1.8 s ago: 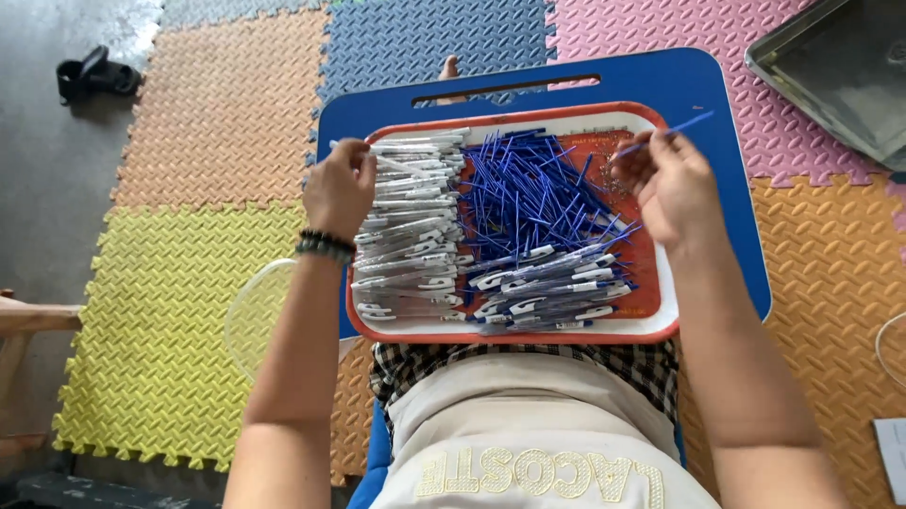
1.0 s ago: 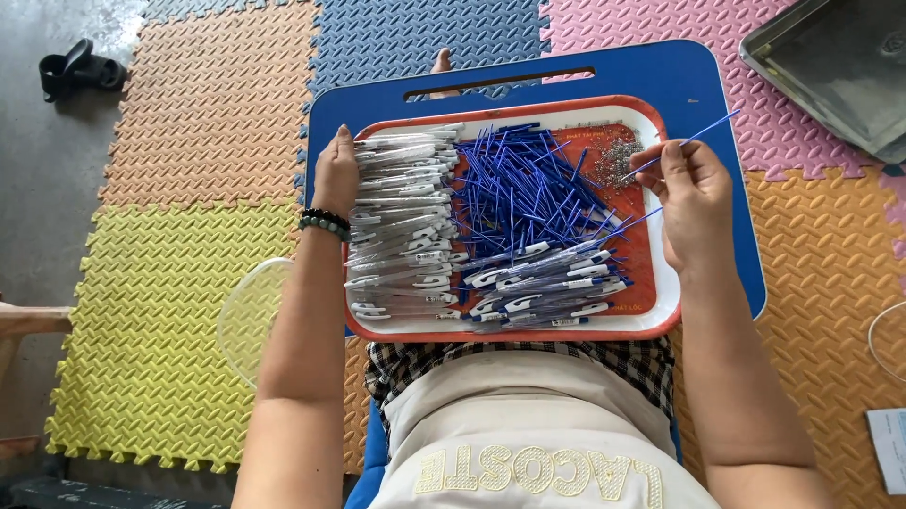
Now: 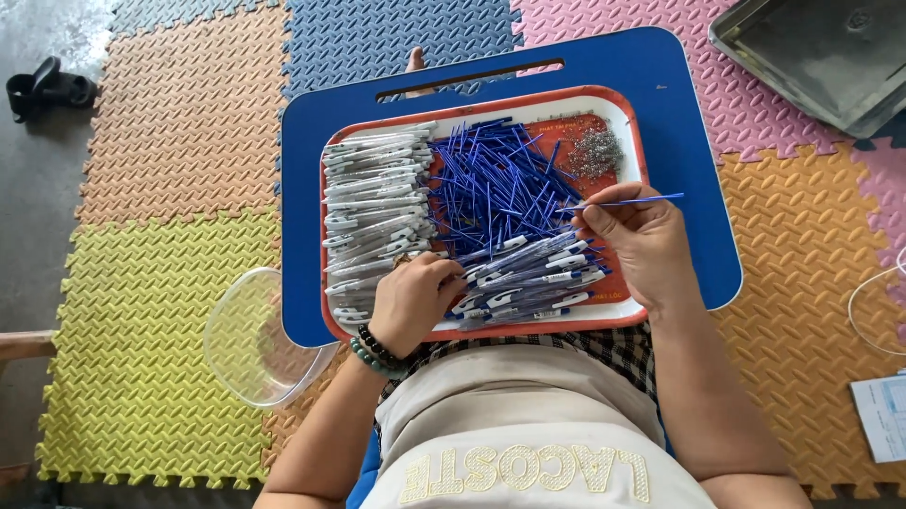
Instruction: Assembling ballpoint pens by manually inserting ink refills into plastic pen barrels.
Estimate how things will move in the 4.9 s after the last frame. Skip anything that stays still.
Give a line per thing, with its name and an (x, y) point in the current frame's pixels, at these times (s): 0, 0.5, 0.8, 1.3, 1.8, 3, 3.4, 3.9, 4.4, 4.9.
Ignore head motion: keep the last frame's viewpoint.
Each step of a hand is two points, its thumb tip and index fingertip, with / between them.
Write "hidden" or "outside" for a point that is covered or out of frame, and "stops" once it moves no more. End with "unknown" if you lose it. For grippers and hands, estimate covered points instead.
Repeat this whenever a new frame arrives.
thin blue ink refill: (623, 202) (625, 226) (549, 288) (533, 311) (532, 321) (508, 243) (546, 175) (443, 292) (466, 253) (561, 179)
clear pen barrel with white clip: (474, 274) (483, 265) (456, 298) (473, 308) (473, 308) (465, 329) (441, 332) (435, 316) (408, 324) (379, 229)
left hand: (465, 284)/(460, 272) (453, 267)/(455, 252) (427, 269)/(434, 249) (452, 283)/(464, 252) (454, 287)/(458, 254) (461, 296)/(473, 279) (441, 299)/(447, 272) (430, 267)/(445, 257) (421, 280)/(437, 275) (352, 215)/(355, 201)
right hand: (592, 206)/(593, 200) (583, 225)/(586, 220) (496, 298)/(512, 288) (475, 313)/(490, 307) (481, 308)/(485, 313) (474, 257)/(474, 262) (508, 184)/(508, 188) (468, 246)/(446, 254) (493, 230)/(472, 224) (537, 190)/(518, 185)

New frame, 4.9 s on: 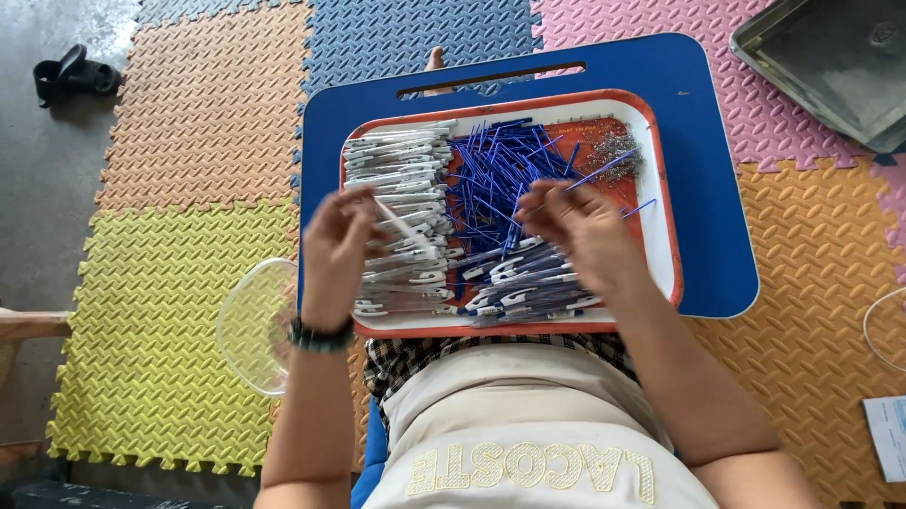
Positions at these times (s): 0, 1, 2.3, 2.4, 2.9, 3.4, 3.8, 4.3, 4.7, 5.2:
thin blue ink refill: (583, 180) (681, 121) (565, 261) (565, 267) (559, 274) (546, 279) (570, 168) (564, 184) (524, 207) (494, 226)
clear pen barrel with white clip: hidden hidden (494, 278) (493, 277) (496, 281) (493, 276) (482, 281) (491, 297) (484, 313) (471, 312)
left hand: (373, 208)/(376, 195) (470, 238)/(476, 236) (488, 289)/(499, 258) (487, 290)/(500, 259) (488, 295)/(498, 260) (486, 293)/(489, 256) (479, 292)/(487, 258) (485, 307)/(495, 273) (478, 323)/(492, 291) (466, 322)/(481, 290)
right hand: (558, 190)/(539, 184) (639, 129)/(632, 132) (514, 267)/(528, 259) (513, 270)/(529, 263) (505, 273)/(518, 269) (502, 265)/(510, 270) (510, 223)/(533, 195) (496, 217)/(499, 230) (553, 146)/(541, 155) (550, 154)/(545, 154)

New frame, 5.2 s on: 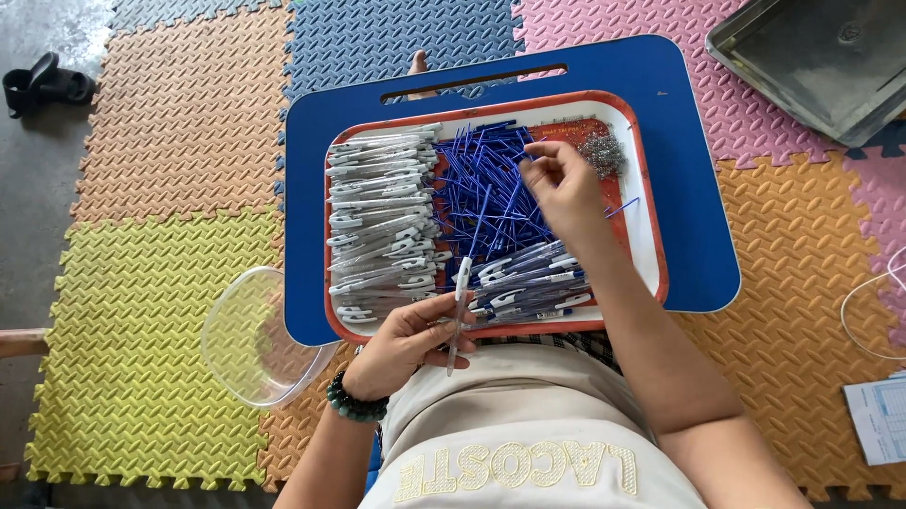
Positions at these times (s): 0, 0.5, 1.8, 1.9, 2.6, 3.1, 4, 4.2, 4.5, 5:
thin blue ink refill: (477, 229) (478, 252) (619, 122) (610, 127) (647, 131) (646, 188) (543, 278) (537, 283) (528, 288) (534, 205)
clear pen barrel with white clip: (457, 315) (451, 320) (360, 161) (364, 163) hidden hidden hidden hidden hidden hidden
clear pen barrel with white clip: hidden hidden hidden hidden (531, 253) (518, 251) (484, 276) (483, 277) (480, 279) (477, 300)
left hand: (453, 326)/(467, 293) (444, 306)/(449, 278) (352, 166)/(348, 166) (357, 171)/(352, 169) (537, 271)/(539, 265) (513, 261)/(518, 246) (494, 290)/(484, 246) (493, 290)/(481, 247) (486, 289)/(474, 246) (483, 307)/(477, 266)
right hand: (529, 156)/(525, 156) (486, 217)/(476, 229) (608, 131)/(600, 129) (604, 137)/(594, 135) (633, 141)/(609, 162) (595, 186)/(601, 178) (487, 274)/(500, 272) (487, 269)/(497, 273) (486, 264)/(496, 267) (479, 218)/(488, 217)

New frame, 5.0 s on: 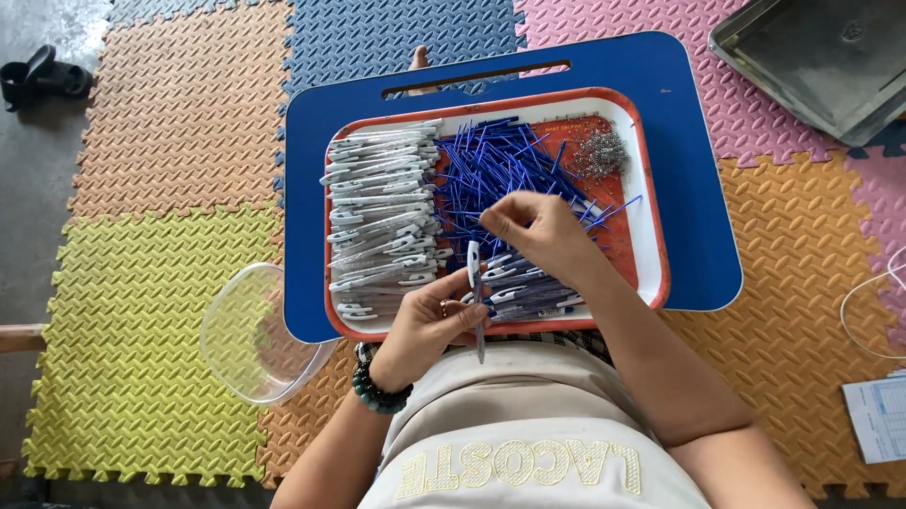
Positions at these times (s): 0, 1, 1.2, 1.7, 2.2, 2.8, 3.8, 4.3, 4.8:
thin blue ink refill: (535, 205) (468, 254) (463, 270) (480, 245) (474, 259) (492, 298) stops
clear pen barrel with white clip: (477, 300) (458, 316) (453, 312) (430, 316) (412, 318) (418, 268) (300, 248) (272, 254) (262, 265)
left hand: (482, 307)/(478, 265) (464, 318)/(464, 284) (457, 303)/(453, 285) (432, 305)/(435, 294) (414, 303)/(419, 298) (419, 276)/(426, 262) (300, 251)/(303, 251) (269, 253)/(271, 251) (282, 252)/(280, 252)
right hand: (480, 218)/(489, 217) (490, 214)/(476, 216) (476, 242)/(455, 249) (497, 226)/(475, 219) (497, 231)/(483, 240) (477, 257)/(457, 265) stops

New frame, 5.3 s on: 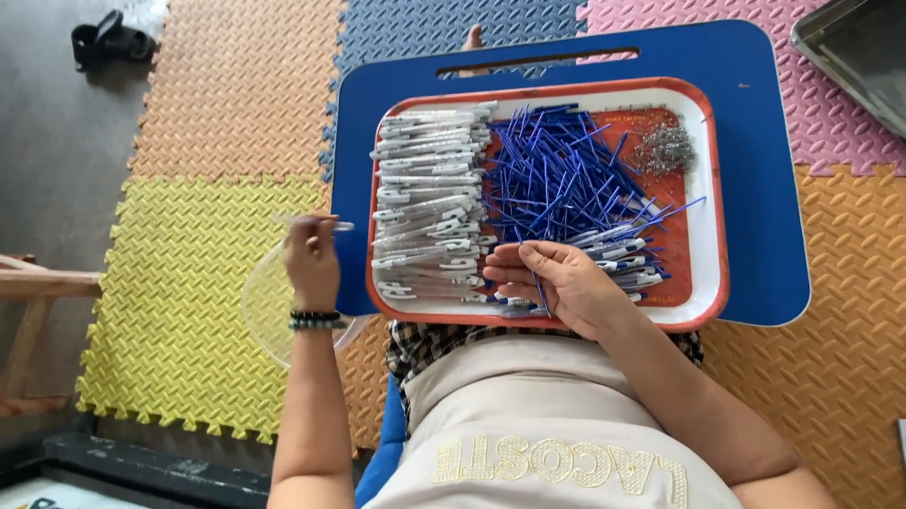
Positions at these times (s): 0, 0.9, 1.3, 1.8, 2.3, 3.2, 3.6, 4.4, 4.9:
thin blue ink refill: (539, 284) (539, 287) (542, 284) (525, 259) (577, 219) (849, 212) (847, 222) (856, 219) (866, 217)
clear pen barrel with white clip: (311, 222) (337, 214) (304, 217) (354, 195) (523, 239) (775, 220) (768, 227) (775, 216) (782, 225)
left hand: (316, 222)/(320, 228) (332, 213)/(337, 219) (325, 214)/(324, 216) (356, 210)/(368, 199) (503, 267)/(516, 253) (500, 263)/(509, 231) (491, 260)/(499, 235) (477, 254)/(485, 234) (463, 246)/(467, 225)
right hand: (524, 248)/(498, 251) (526, 250)/(499, 253) (527, 250)/(502, 253) (525, 248)/(508, 247) (537, 244)/(537, 218) (802, 211)/(799, 213) (813, 216)/(806, 221) (816, 209)/(809, 208) (814, 211)/(804, 208)

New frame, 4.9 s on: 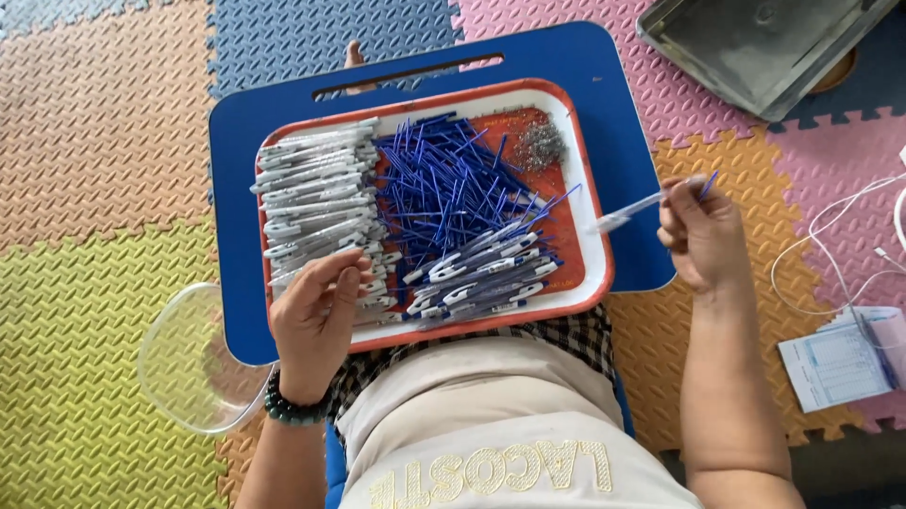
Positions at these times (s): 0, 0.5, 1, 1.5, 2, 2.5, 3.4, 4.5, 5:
thin blue ink refill: (706, 188) (679, 177) (695, 185) (642, 172) (547, 198) (704, 153) (736, 189) (652, 215) (659, 223)
clear pen barrel with white clip: (647, 204) (615, 192) (627, 201) (577, 207) (488, 242) (623, 179) (652, 213) (608, 211) (620, 208)
left hand: (357, 277)/(357, 255) (341, 275)/(347, 254) (333, 274)/(339, 255) (409, 273)/(418, 251) (455, 286)/(458, 257) (399, 288)/(394, 256) (367, 292)/(367, 265) (342, 277)/(344, 254) (348, 279)/(349, 255)
right hand: (668, 188)/(661, 186) (635, 183)/(635, 175) (659, 185)/(659, 183) (603, 190)/(603, 168) (515, 222)/(501, 201) (680, 159)/(678, 151) (695, 193)/(690, 189) (617, 205)/(616, 203) (614, 199)/(604, 203)

